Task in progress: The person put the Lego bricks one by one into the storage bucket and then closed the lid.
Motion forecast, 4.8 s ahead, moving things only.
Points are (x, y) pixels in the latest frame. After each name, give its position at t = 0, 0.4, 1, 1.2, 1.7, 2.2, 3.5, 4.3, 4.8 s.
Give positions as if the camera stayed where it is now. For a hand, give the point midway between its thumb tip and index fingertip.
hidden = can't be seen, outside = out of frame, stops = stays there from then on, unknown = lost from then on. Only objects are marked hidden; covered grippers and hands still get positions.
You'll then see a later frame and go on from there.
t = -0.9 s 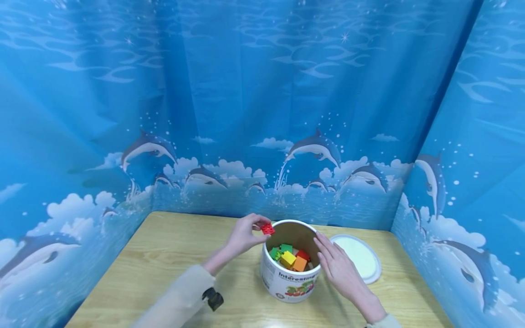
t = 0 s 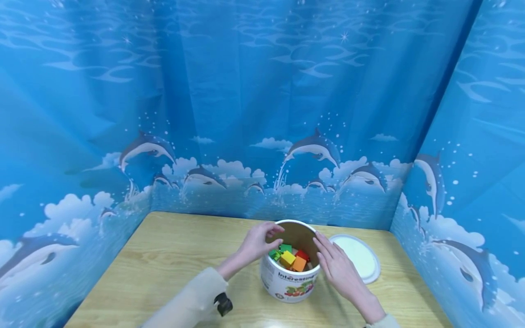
round white bucket lid: (354, 258) (354, 258) (354, 258) (354, 258) (353, 258) (359, 267) (367, 294) (377, 282) (386, 268)
left hand: (282, 237) (279, 230) (292, 231) (304, 232) (329, 236) (347, 255) (336, 297) (346, 274) (350, 259)
right hand: (316, 248) (318, 243) (362, 242) (374, 252) (380, 267) (385, 275) (396, 295) (410, 280) (423, 263)

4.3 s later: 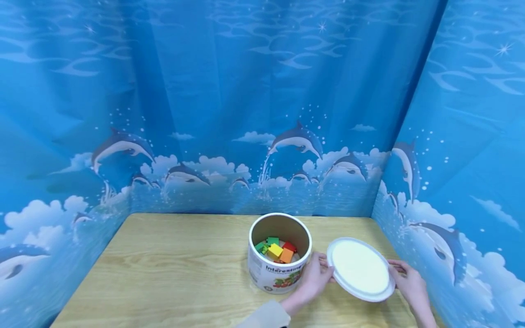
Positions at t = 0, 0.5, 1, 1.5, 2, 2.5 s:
round white bucket lid: (360, 269) (368, 254) (346, 239) (306, 227) (277, 230) (272, 231)
left hand: (332, 263) (335, 249) (313, 233) (272, 219) (243, 220) (236, 221)
right hand: (390, 264) (402, 247) (379, 233) (338, 221) (308, 225) (305, 227)

